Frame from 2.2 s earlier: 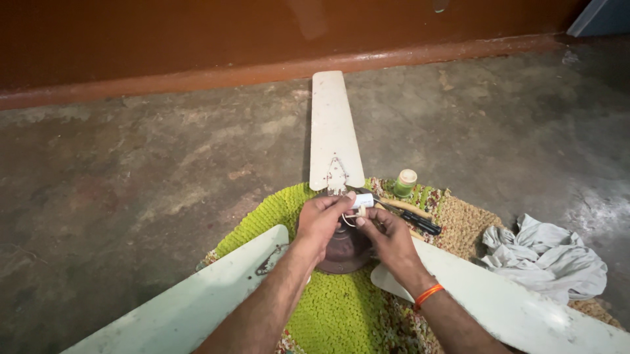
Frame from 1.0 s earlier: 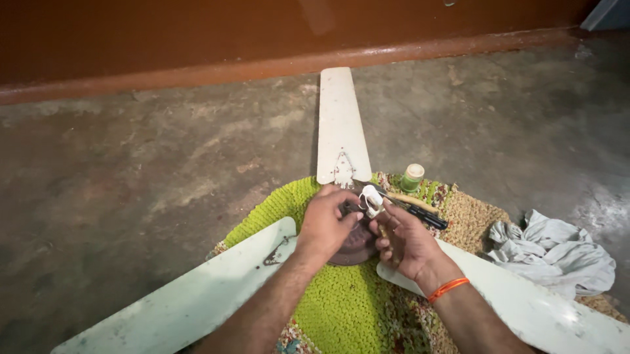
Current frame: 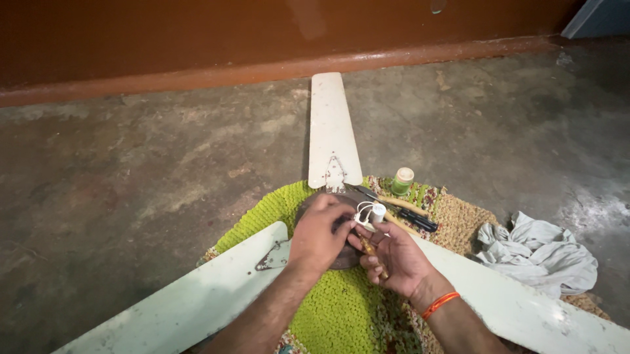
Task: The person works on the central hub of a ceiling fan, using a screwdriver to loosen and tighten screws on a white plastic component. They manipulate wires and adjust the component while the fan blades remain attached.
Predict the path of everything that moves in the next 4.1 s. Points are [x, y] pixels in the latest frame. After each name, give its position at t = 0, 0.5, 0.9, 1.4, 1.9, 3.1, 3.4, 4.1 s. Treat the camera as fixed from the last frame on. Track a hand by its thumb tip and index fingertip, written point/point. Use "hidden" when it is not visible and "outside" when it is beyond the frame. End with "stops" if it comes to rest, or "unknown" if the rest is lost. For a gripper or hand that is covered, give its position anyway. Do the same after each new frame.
yellow-handled tester screwdriver: [370, 251] [369, 258] [371, 265] [392, 237] [368, 221] stops
white cylindrical capacitor with wires: [377, 211] [377, 225] [378, 227] [375, 231] [364, 243] [347, 253] stops
white plastic terminal connector: [362, 222] [357, 233] [353, 234] [344, 232] [342, 231] [335, 223] stops
left hand: [355, 226]/[353, 215] [355, 230]/[354, 227] [351, 230]/[348, 224] [347, 230]/[346, 221] [341, 234]/[339, 226] [331, 226]/[335, 216] stops
right hand: [378, 223]/[356, 229] [368, 237]/[360, 242] [361, 247]/[357, 239] [392, 251]/[377, 236] [354, 233]/[350, 211] [345, 242]/[345, 223] [345, 241]/[345, 224] [350, 229]/[349, 223]

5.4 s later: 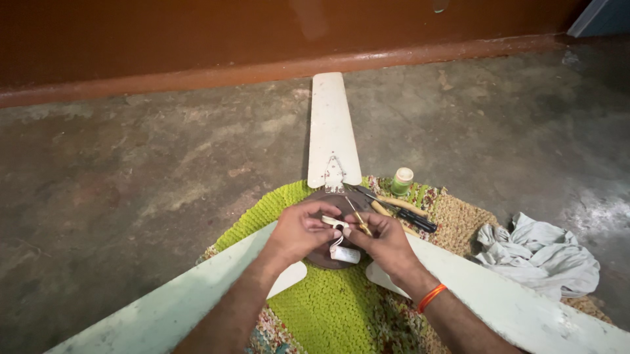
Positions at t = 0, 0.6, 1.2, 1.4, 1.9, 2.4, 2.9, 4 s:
yellow-handled tester screwdriver: [362, 223] [366, 219] [367, 214] [367, 211] [361, 213] [384, 213] [392, 210] [385, 214]
white cylindrical capacitor with wires: [345, 255] [350, 254] [354, 252] [356, 252] [363, 250] [370, 247] [381, 215] [376, 223]
white plastic terminal connector: [335, 222] [340, 219] [341, 216] [342, 219] [342, 232] [352, 232] [359, 234] [360, 228]
left hand: [336, 235]/[341, 215] [329, 222]/[334, 214] [329, 215]/[333, 213] [331, 217]/[334, 222] [342, 245]/[342, 218] [354, 245]/[353, 218] [355, 240]/[351, 224] [370, 240]/[356, 225]
right hand: [346, 234]/[344, 222] [355, 227]/[349, 217] [359, 222]/[351, 214] [359, 222]/[352, 214] [360, 223]/[352, 208] [363, 225]/[366, 204] [378, 225]/[378, 208] [373, 224]/[374, 217]

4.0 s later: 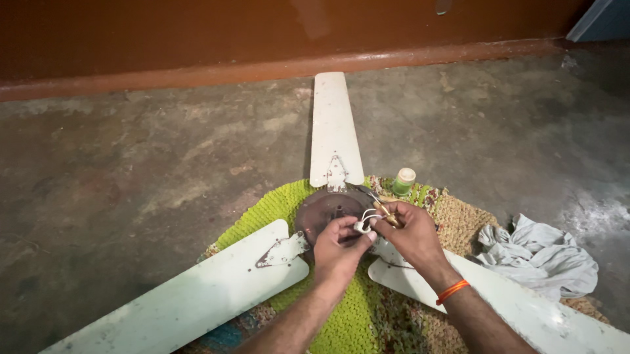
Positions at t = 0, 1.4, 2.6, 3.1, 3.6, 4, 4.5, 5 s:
yellow-handled tester screwdriver: [387, 213] [381, 223] [376, 223] [371, 232] stops
white cylindrical capacitor with wires: [377, 222] [372, 238] [368, 236] [364, 241] [363, 242] stops
white plastic terminal connector: [361, 227] [343, 227] [341, 229] [336, 229] stops
left hand: [372, 239]/[358, 224] [344, 231]/[347, 220] [341, 230]/[348, 220] [337, 232]/[344, 219] stops
right hand: [375, 223]/[376, 217] [377, 226]/[373, 232] [373, 225]/[369, 225] [365, 239]/[365, 229] stops

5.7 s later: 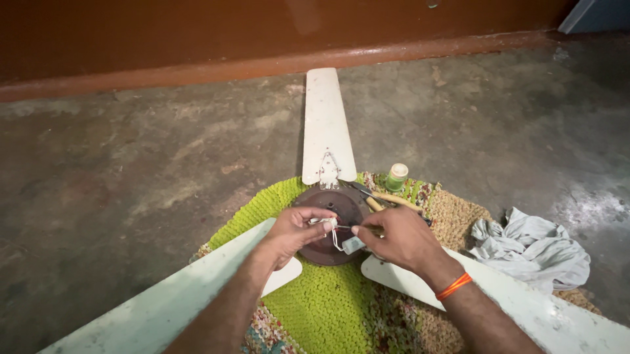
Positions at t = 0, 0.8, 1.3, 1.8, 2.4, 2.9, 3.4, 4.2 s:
right hand: [359, 234]/[368, 239] [362, 230]/[358, 224] [358, 227]/[359, 220] [359, 228]/[360, 221] [361, 223]/[362, 218] [359, 229]/[359, 216] [359, 230]/[360, 215] [337, 237]/[354, 234]

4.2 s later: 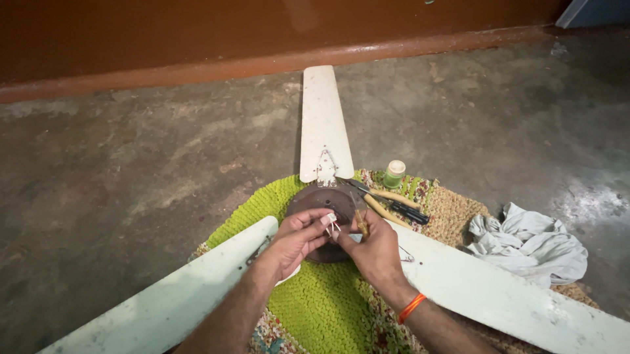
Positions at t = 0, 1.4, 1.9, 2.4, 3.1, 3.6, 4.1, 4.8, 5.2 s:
yellow-handled tester screwdriver: [361, 222] [354, 223] [353, 223] [373, 210] [395, 205] [396, 203] [378, 203] [365, 215] [360, 207]
right hand: [334, 234]/[351, 231] [337, 234]/[340, 226] [344, 234]/[347, 229] [355, 218]/[353, 221] [377, 213]/[374, 210] [376, 207]/[370, 212] [370, 216]/[362, 221] [344, 227]/[344, 226] [357, 219]/[348, 214]

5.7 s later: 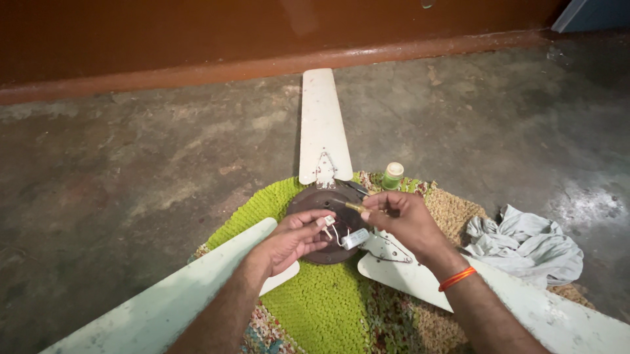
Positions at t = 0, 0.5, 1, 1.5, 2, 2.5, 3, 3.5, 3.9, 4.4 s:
yellow-handled tester screwdriver: [358, 208] [369, 196] [364, 198] [363, 199] [361, 200] [358, 202] [356, 201] [364, 199] stops
right hand: [365, 218]/[364, 207] [376, 201]/[381, 176] [367, 200]/[371, 168] [365, 203]/[369, 169] [359, 205]/[366, 172] [355, 206]/[360, 178] [354, 207]/[361, 172] [362, 200]/[372, 178] [361, 200]/[373, 182] [356, 202]/[367, 185]

